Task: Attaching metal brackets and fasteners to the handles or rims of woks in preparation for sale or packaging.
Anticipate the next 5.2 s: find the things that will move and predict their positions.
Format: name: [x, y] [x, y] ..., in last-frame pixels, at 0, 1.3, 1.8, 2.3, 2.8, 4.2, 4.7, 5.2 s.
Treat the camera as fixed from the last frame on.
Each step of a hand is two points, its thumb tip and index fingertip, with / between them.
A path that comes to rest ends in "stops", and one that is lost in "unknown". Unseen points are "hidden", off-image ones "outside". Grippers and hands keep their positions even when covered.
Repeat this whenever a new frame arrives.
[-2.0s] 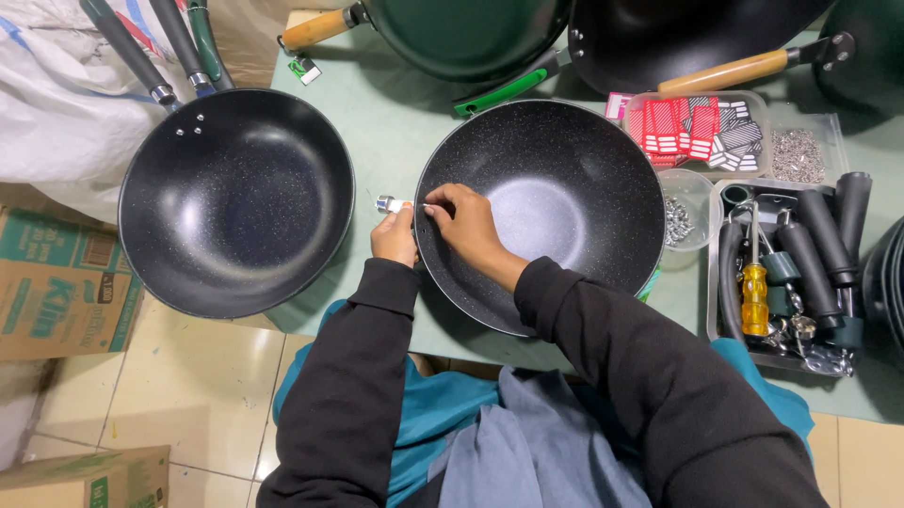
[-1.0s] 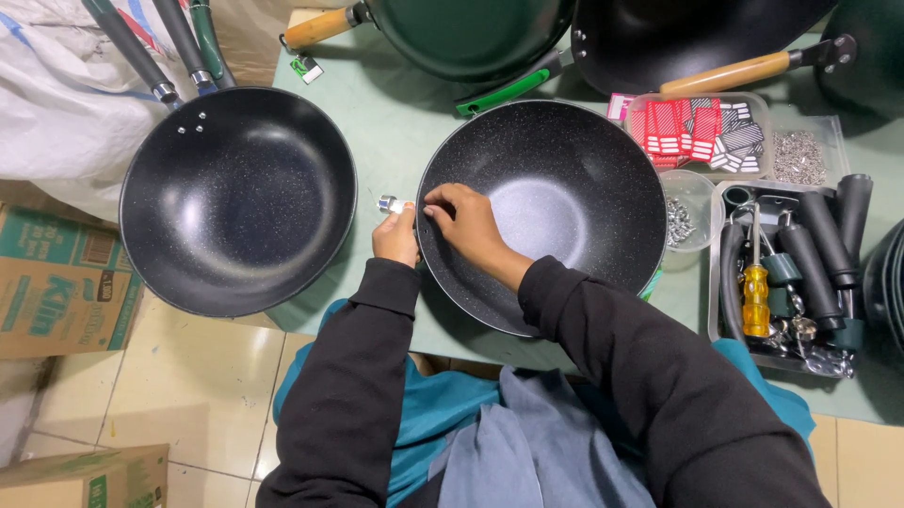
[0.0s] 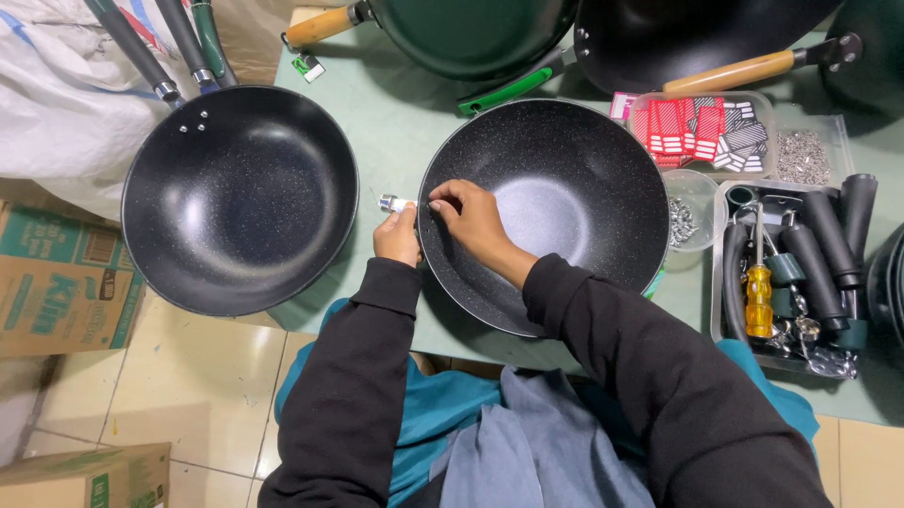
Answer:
left hand: [412, 207]/[418, 214] [412, 206]/[417, 214] [410, 206]/[417, 216] [411, 208]/[418, 218] [411, 208]/[417, 215] [396, 210]/[408, 215] [414, 227]/[412, 225] [411, 223]/[406, 216]
right hand: [436, 204]/[433, 200] [433, 208]/[430, 205] [432, 209]/[432, 207] [433, 210]/[430, 208] [435, 208]/[432, 207] [412, 226]/[432, 210] stops

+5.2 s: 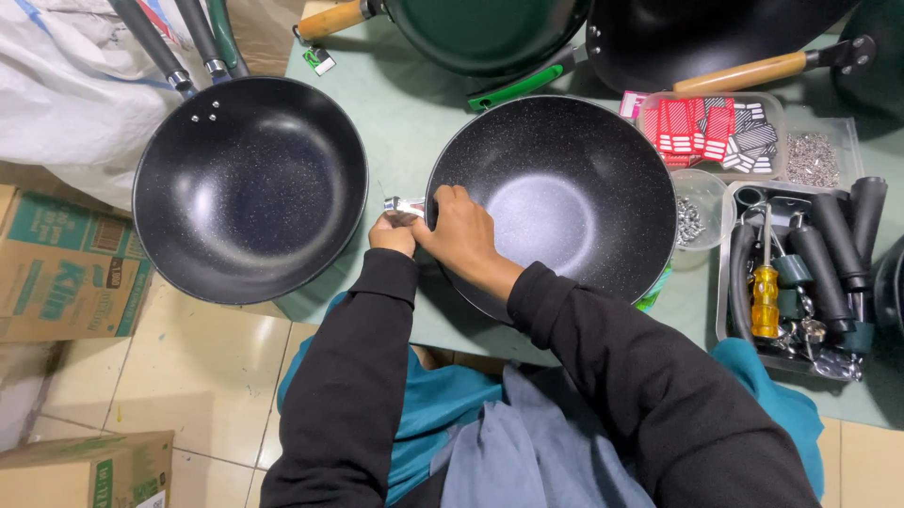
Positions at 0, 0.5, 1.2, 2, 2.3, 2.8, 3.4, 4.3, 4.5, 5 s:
left hand: [415, 219]/[410, 211] [414, 218]/[408, 213] [424, 206]/[420, 186] [417, 218]/[418, 186] [417, 220]/[416, 185] [417, 228]/[418, 190] stops
right hand: [421, 221]/[440, 204] [419, 222]/[439, 204] [419, 222]/[438, 204] [418, 222]/[437, 203] [416, 223]/[436, 204] [418, 226]/[439, 205] [419, 226]/[439, 205] [444, 206]/[441, 203] stops

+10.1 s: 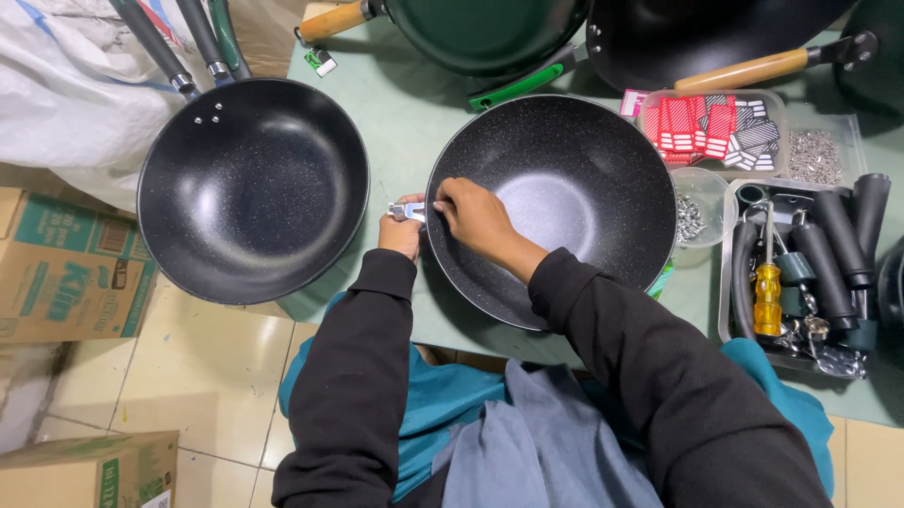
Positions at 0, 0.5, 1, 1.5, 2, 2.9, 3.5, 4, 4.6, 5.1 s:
green wok with black speckled interior: [549, 213] [551, 213] [551, 214] [552, 212] [554, 209] [506, 156] [599, 198] [627, 225] [630, 222] [623, 216]
chrome handle bracket: [407, 212] [408, 212] [409, 213] [410, 212] [416, 209] [457, 176] [721, 140] [779, 190] [778, 174] [772, 158]
left hand: [429, 215]/[426, 198] [428, 219]/[426, 199] [430, 214]/[426, 200] [429, 216]/[429, 212] [434, 213]/[429, 200] [454, 151]/[456, 144] [680, 118]/[691, 114] [732, 164]/[751, 158] [742, 156]/[748, 154] [728, 139]/[725, 137]
right hand: [441, 205]/[443, 205] [441, 204]/[445, 206] [441, 207]/[443, 205] [430, 232]/[443, 206] [450, 258]/[449, 199] [468, 239]/[447, 174] [676, 205]/[686, 152] [736, 215]/[734, 207] [746, 195]/[740, 199] [749, 182]/[741, 183]

